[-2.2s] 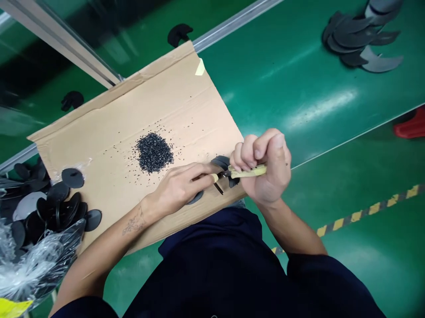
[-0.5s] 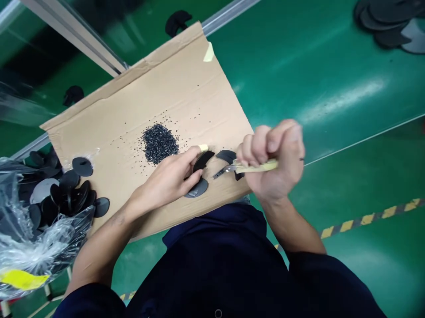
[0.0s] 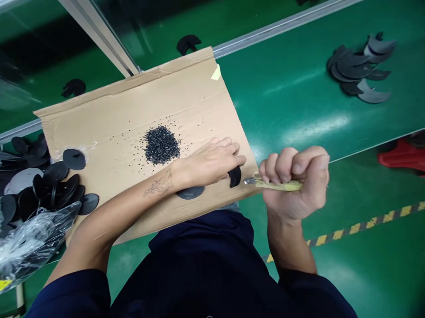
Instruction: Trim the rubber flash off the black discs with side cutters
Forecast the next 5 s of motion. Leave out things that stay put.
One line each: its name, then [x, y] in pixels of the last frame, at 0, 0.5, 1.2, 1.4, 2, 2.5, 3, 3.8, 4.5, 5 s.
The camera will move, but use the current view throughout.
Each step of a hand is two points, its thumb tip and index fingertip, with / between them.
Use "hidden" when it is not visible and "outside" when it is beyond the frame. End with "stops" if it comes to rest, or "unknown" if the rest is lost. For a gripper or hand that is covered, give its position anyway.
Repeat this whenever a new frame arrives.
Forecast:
yellow-handled side cutters: [271, 185] [275, 186] [263, 181] [258, 179] [250, 177] [244, 175] [271, 167] [241, 131] [228, 113] [228, 113]
dark crescent rubber piece: [234, 176] [228, 160] [224, 178] [225, 178] [222, 177] [225, 179] [204, 179] [190, 162] [190, 162] [193, 168]
left hand: [227, 170]/[235, 168] [226, 160]/[237, 148] [219, 184]/[223, 184] [222, 184]/[224, 187] [218, 183]/[219, 185] [217, 188]/[216, 189] [196, 168]/[203, 169] unknown
right hand: [333, 148]/[299, 173] [342, 153]/[304, 178] [303, 156]/[275, 174] [298, 155]/[270, 172] [258, 156]/[247, 176] [272, 155]/[253, 174] [332, 110]/[300, 144] unknown

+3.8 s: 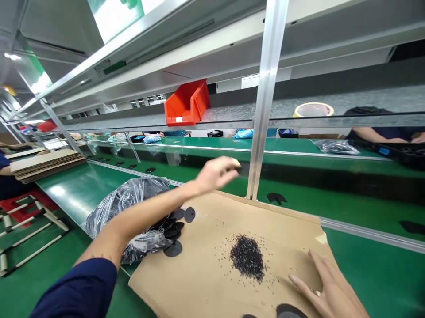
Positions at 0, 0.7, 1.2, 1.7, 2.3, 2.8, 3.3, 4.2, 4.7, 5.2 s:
yellow-handled side cutters: outside [322, 291] stops
dark curved rubber piece: [291, 309] [291, 309] outside outside [279, 296] outside outside hidden hidden hidden
dark crescent rubber piece: [287, 315] [287, 315] outside outside [282, 302] outside outside hidden hidden hidden
black oval rubber disc: [250, 316] [250, 316] outside outside [262, 303] outside outside hidden hidden hidden
grey-black crescent rubber piece: hidden hidden hidden hidden hidden hidden hidden [193, 180] [191, 178] [213, 183]

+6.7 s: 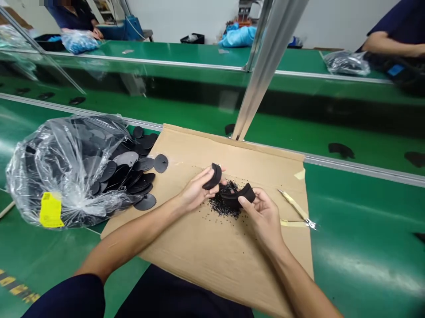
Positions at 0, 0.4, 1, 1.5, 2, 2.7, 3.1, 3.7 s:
grey-black crescent rubber piece: [214, 177] [222, 177] [232, 195] [222, 181] [218, 178] [227, 187] [226, 181] [385, 225]
stack of black rubber discs: [237, 195] [231, 201] [238, 204] [239, 201] [236, 200] [240, 197] [238, 197] hidden
left hand: [219, 168]/[224, 169] [222, 178]/[222, 173] [220, 193]/[223, 202] [219, 175]/[213, 172] [219, 177]/[214, 170] [218, 189]/[225, 186] [215, 183]/[222, 177] [305, 202]/[315, 187]
right hand: [237, 194]/[240, 191] [232, 198]/[232, 195] [237, 195]/[235, 195] [240, 194]/[239, 194] stops

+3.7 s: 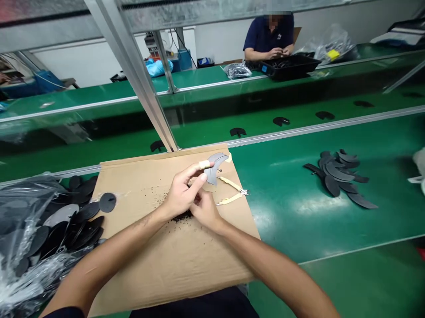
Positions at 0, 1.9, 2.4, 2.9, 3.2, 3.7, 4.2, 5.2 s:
grey-black crescent rubber piece: [215, 167] [319, 186] stops
stack of black rubber discs: hidden [253, 177] [167, 196] [169, 200] [169, 204] stops
left hand: [207, 173]/[213, 161] [253, 172]/[237, 168] [155, 187]/[152, 183] [157, 193]/[161, 187] [164, 199]/[164, 190] [161, 196]/[165, 189] [164, 200]/[166, 190] [168, 207]/[167, 201]

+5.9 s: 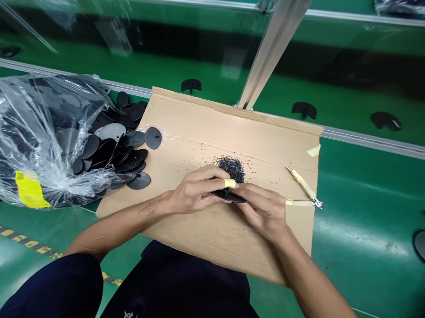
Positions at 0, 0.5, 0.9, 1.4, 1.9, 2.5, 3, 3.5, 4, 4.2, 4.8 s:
yellow-handled side cutters: [306, 193] [306, 193] [306, 193] [306, 193] [302, 196] [299, 184] [293, 168] [253, 189] [250, 195] stops
stack of black rubber discs: [228, 196] [228, 200] [229, 201] [225, 195] [222, 193] [225, 195] [217, 186] [221, 181] [222, 189] stops
left hand: [230, 197]/[238, 186] [229, 197]/[241, 190] [231, 202]/[238, 193] [233, 201]/[238, 190] [229, 197]/[238, 187] [231, 199]/[238, 190] [231, 192]/[231, 180] [226, 184]/[230, 174] [226, 187]/[232, 183] [226, 189]/[232, 184] [228, 192]/[234, 181]
right hand: [234, 196]/[225, 187] [235, 197]/[224, 188] [234, 199]/[223, 192] [230, 197]/[223, 193] [283, 202]/[290, 204] [293, 186]/[318, 178] [288, 176]/[287, 155] [246, 191]/[238, 171] [243, 192]/[241, 179] stops

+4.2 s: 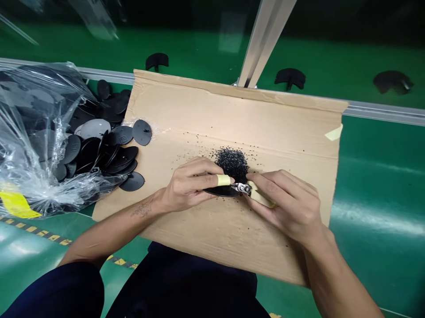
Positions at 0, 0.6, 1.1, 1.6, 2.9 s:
yellow-handled side cutters: [256, 192] [258, 193] [272, 192] [266, 235] [271, 201]
stack of black rubber discs: [220, 190] [218, 188] [224, 182] [232, 186] [236, 197]
left hand: [226, 189]/[233, 183] [229, 193]/[235, 180] [227, 186]/[228, 178] [215, 176]/[233, 176] [218, 187]/[239, 185]
right hand: [247, 189]/[243, 176] [248, 188]/[244, 178] [251, 186]/[249, 174] [250, 203]/[243, 201] [260, 187]/[251, 179]

